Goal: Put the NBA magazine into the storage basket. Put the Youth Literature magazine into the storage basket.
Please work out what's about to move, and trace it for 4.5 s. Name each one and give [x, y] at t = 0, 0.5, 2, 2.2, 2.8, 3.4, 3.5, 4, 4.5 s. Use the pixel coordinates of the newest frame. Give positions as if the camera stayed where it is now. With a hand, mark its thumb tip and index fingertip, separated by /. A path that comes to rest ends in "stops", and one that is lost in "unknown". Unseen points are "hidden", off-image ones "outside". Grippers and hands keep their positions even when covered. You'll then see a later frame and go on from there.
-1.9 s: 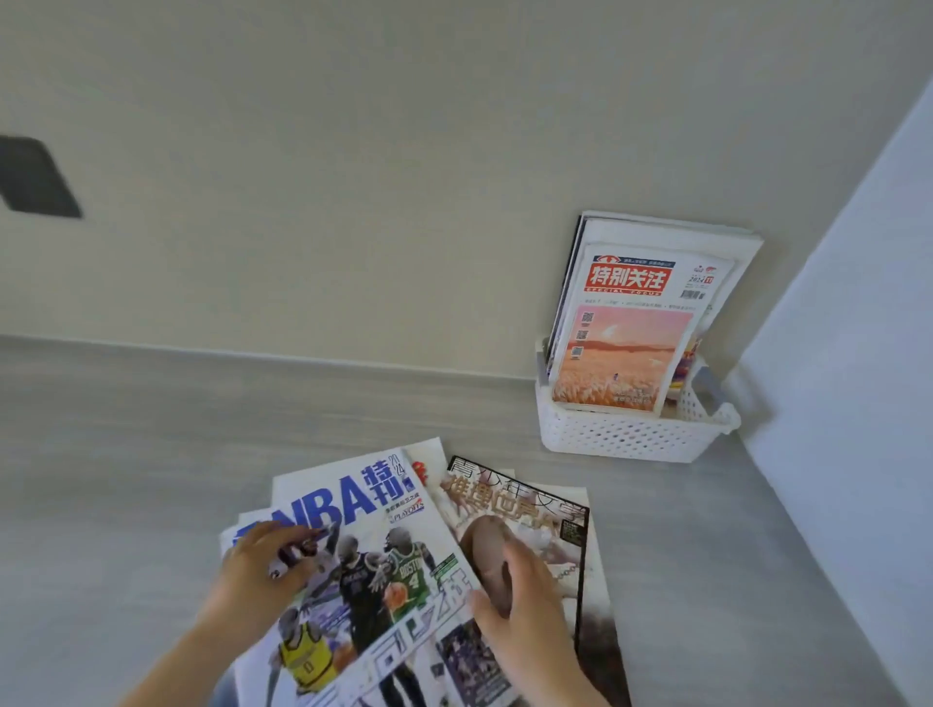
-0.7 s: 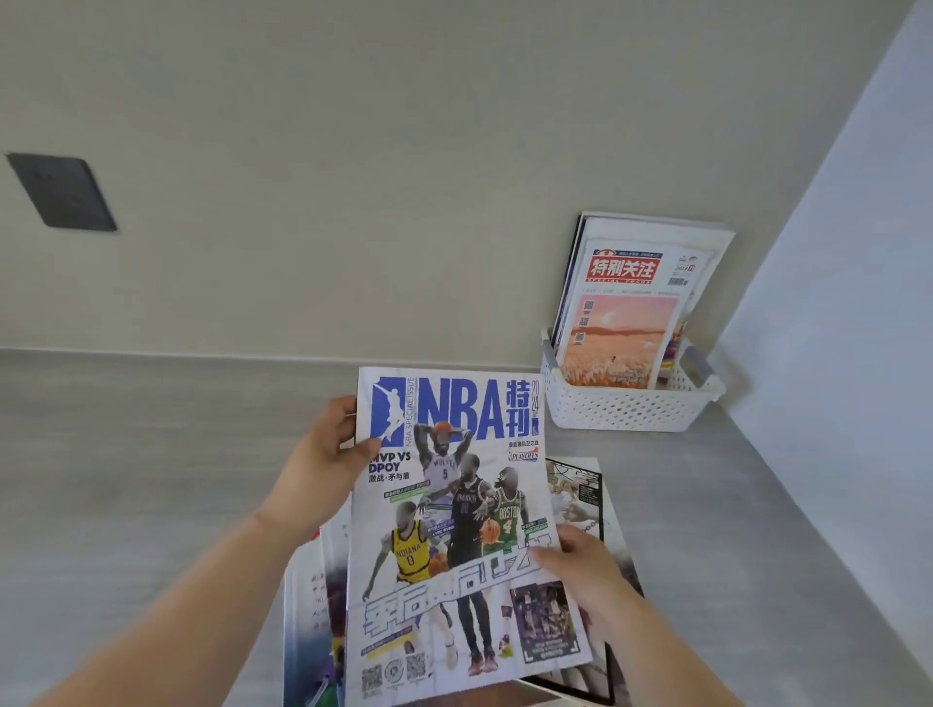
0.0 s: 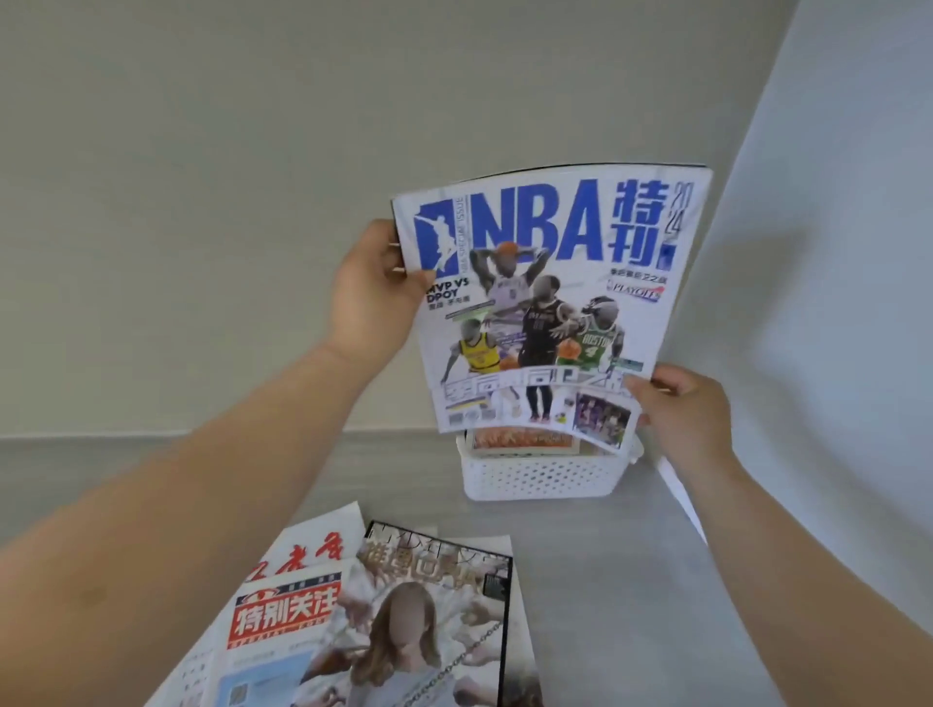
NBA magazine: [542, 306] [590, 316] [516, 363] stops
Youth Literature magazine with black border: [415, 634] [415, 634] [415, 634] [415, 634] [394, 689] [444, 536] [478, 480] [564, 316] [549, 362]
left hand: [426, 271]/[425, 245] [481, 320]/[486, 305] [352, 505]/[325, 465] [300, 648]/[290, 606] [373, 561]/[343, 542] [414, 448]/[421, 443] [425, 409]/[432, 407] [488, 296]/[491, 286] [488, 351]/[484, 343]
right hand: [624, 377]/[617, 368] [617, 394]/[610, 393] [490, 563]/[523, 500] [437, 677]/[478, 582] outside/[433, 665] [514, 606]/[497, 580] [543, 550]/[530, 525] [611, 368]/[605, 359] [593, 418]/[577, 396]

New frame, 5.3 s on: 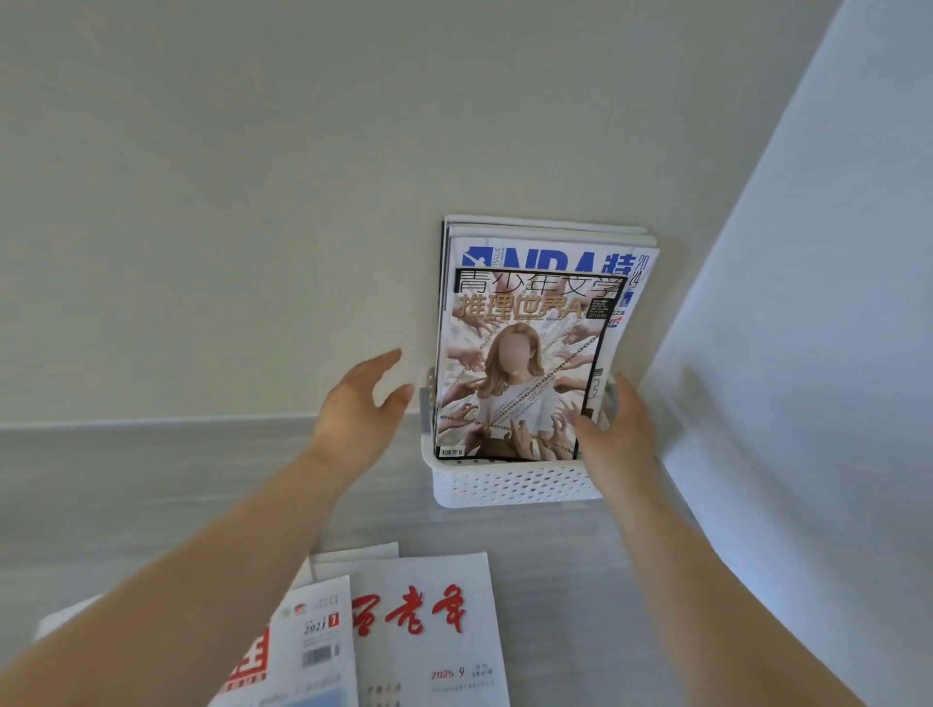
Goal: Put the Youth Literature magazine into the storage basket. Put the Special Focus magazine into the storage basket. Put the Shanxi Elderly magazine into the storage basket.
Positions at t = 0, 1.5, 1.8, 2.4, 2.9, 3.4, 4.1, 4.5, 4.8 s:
Special Focus magazine with red and blue cover: [299, 656] [365, 515] [524, 296] [529, 370] stops
Shanxi Elderly magazine with brown forest cover: [277, 659] [277, 659] [277, 659] [277, 659] [277, 659] [277, 659] [277, 659] [292, 693] [296, 677]
left hand: [405, 380]/[395, 345] [230, 445]/[235, 412] [401, 266]/[408, 234] [459, 338]/[463, 324] [450, 346]/[444, 342] [247, 507]/[268, 497] outside [43, 664]/[18, 617] [49, 625]/[68, 593]
right hand: [577, 412]/[606, 371] [472, 549]/[471, 563] [625, 331]/[613, 311] [591, 387]/[584, 377] [558, 390]/[570, 360] [510, 543]/[516, 483] outside outside outside/[354, 694]

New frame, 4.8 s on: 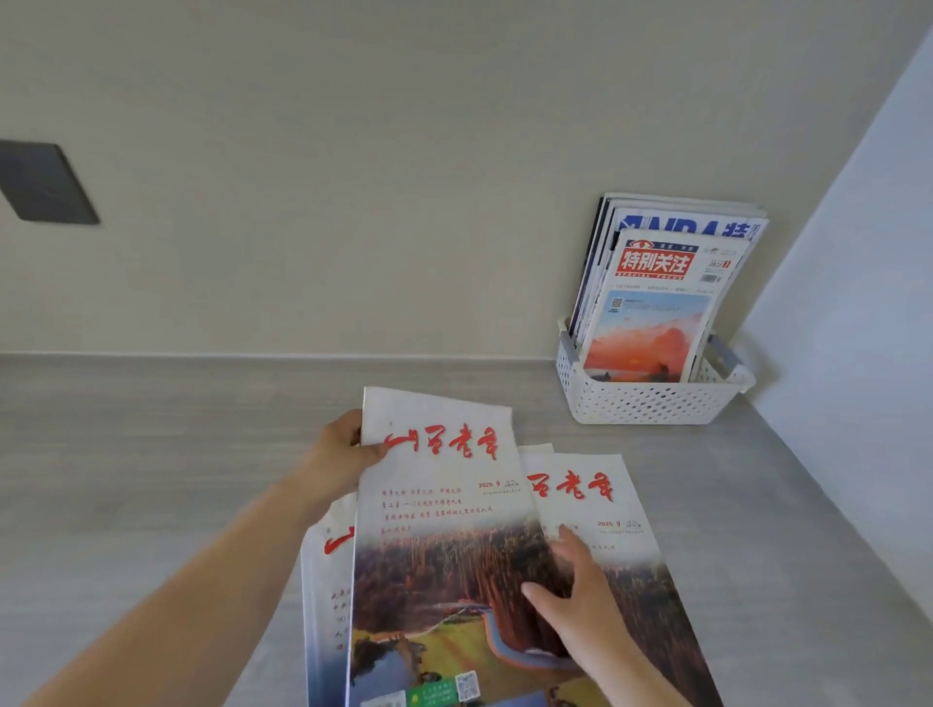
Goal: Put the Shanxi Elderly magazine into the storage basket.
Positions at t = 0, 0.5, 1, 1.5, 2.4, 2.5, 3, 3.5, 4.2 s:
Shanxi Elderly magazine with brown forest cover: [455, 554] [550, 379] [697, 257] [671, 309] [680, 297] [686, 295] [735, 306] stops
Shanxi Elderly magazine with brown forest cover: [620, 576] [620, 576] [620, 576] [620, 576] [620, 576] [620, 576] [620, 576] [620, 576] [656, 511]
left hand: [391, 441]/[398, 425] [488, 300]/[501, 262] [636, 209]/[632, 192] [623, 269]/[625, 260] [600, 294]/[587, 280] [601, 298]/[577, 280] [515, 431]/[510, 414] [512, 559]/[483, 504] [557, 457]/[586, 428]
right hand: [517, 579]/[553, 519] [641, 423]/[636, 418] [774, 291]/[766, 281] [728, 343]/[721, 338] [695, 314]/[710, 284] [700, 317]/[717, 284] [666, 459]/[679, 412] [596, 673]/[614, 637] [676, 540]/[681, 530]

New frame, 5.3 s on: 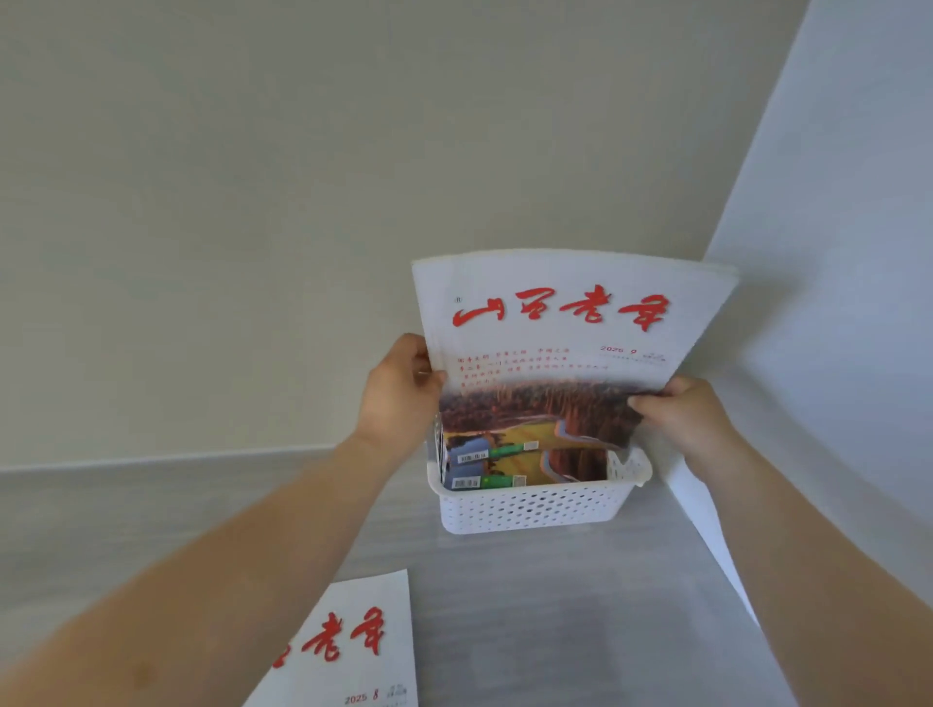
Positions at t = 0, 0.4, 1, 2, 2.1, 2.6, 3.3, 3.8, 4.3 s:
Shanxi Elderly magazine with brown forest cover: [551, 364] [544, 396] [541, 388] [515, 408] [515, 408] [515, 408] [515, 408] [515, 408] hidden
Shanxi Elderly magazine with green lake cover: [347, 649] [347, 649] [347, 649] [347, 649] outside [372, 682] [542, 329] [543, 370] [537, 387]
left hand: [430, 372]/[442, 360] [449, 389]/[451, 375] [459, 397]/[445, 346] outside outside outside [375, 383]/[359, 378] [449, 396]/[446, 370] [459, 394]/[426, 354]
right hand: [629, 402]/[620, 386] [611, 428]/[608, 404] [582, 404]/[599, 360] outside outside outside [645, 423]/[631, 427] [626, 409]/[615, 404] [608, 408]/[625, 372]

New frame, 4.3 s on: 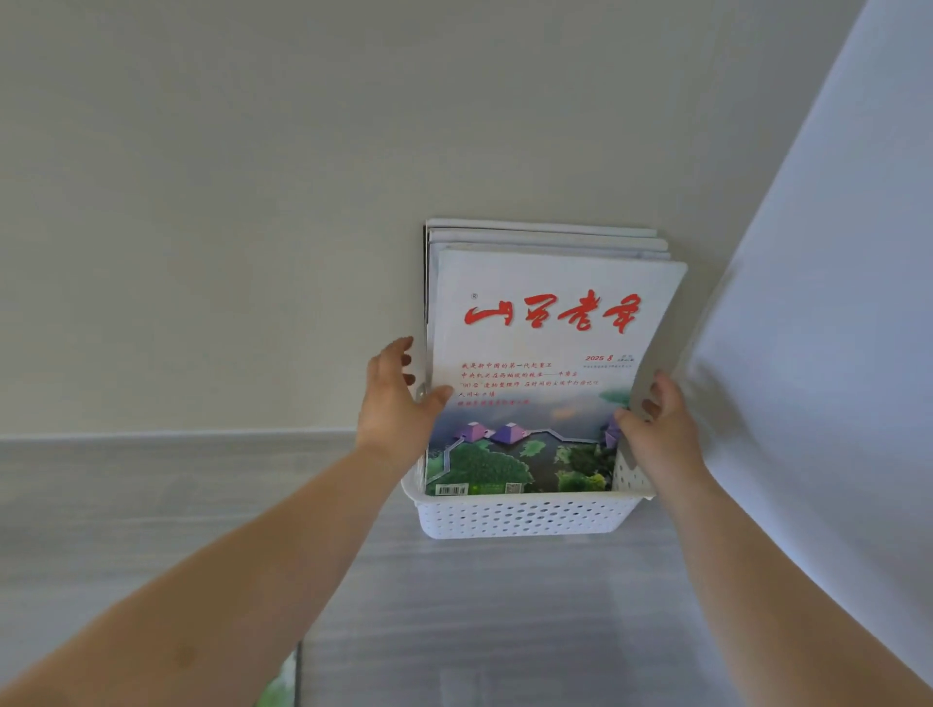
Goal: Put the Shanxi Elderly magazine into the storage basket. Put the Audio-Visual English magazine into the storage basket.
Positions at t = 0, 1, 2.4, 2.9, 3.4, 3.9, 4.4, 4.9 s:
Shanxi Elderly magazine with green lake cover: [536, 379] [566, 276] stops
Audio-Visual English magazine: [283, 682] outside [400, 526] [561, 324] [532, 395] [525, 388] [526, 381] [526, 381]
left hand: [443, 383]/[408, 335] outside [162, 613]/[141, 646] [433, 337]/[428, 347] [446, 393]/[446, 392] [440, 386]/[429, 374] outside/[78, 683] outside
right hand: [619, 407]/[642, 365] outside/[380, 666] [465, 660]/[454, 632] [657, 377]/[659, 340] [605, 429]/[599, 422] [575, 433]/[576, 395] [424, 693]/[455, 594] outside

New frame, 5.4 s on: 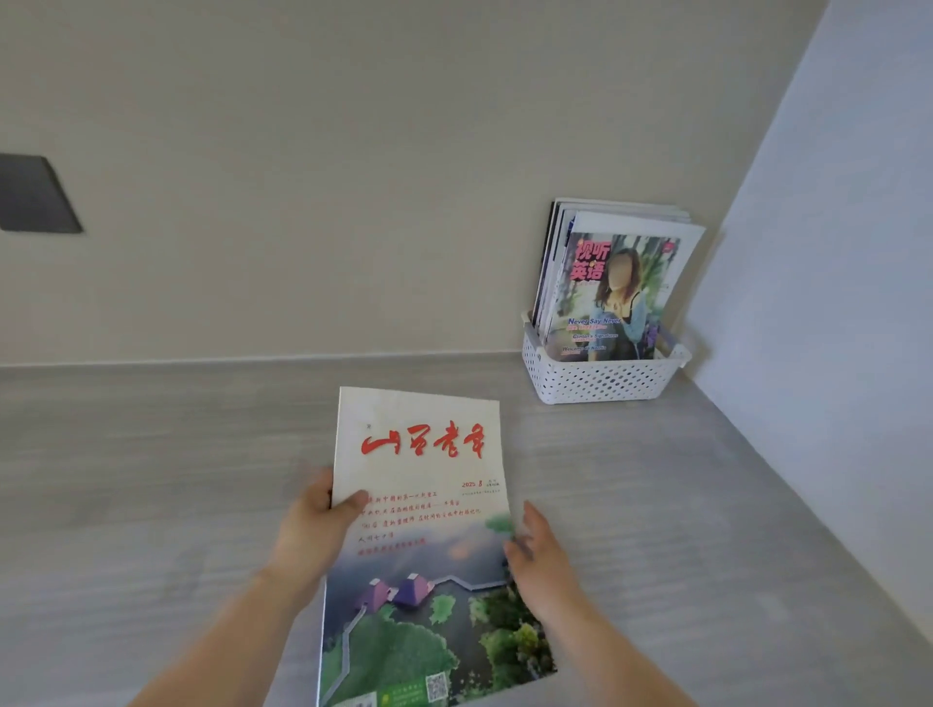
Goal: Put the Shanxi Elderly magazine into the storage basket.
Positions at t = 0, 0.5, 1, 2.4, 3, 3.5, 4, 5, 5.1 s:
Shanxi Elderly magazine with green lake cover: [423, 542] [535, 398] [638, 266] [585, 319] [605, 353] [770, 470] [879, 571] [896, 544] [897, 533]
white perforated storage basket: [602, 376] [602, 376] [602, 376] [618, 368] [654, 415] [746, 583] [823, 675] [854, 635] [854, 635]
left hand: [360, 493]/[367, 470] [490, 360]/[504, 339] [614, 241]/[606, 228] [563, 345]/[540, 332] [574, 372]/[569, 359] [683, 465]/[670, 440] [776, 533]/[764, 504] [836, 486]/[854, 455] [837, 480]/[857, 453]
right hand: [500, 540]/[513, 498] [617, 415]/[609, 401] [720, 275]/[713, 262] [639, 332]/[637, 321] [680, 363]/[688, 349] [872, 550]/[903, 539] outside outside outside

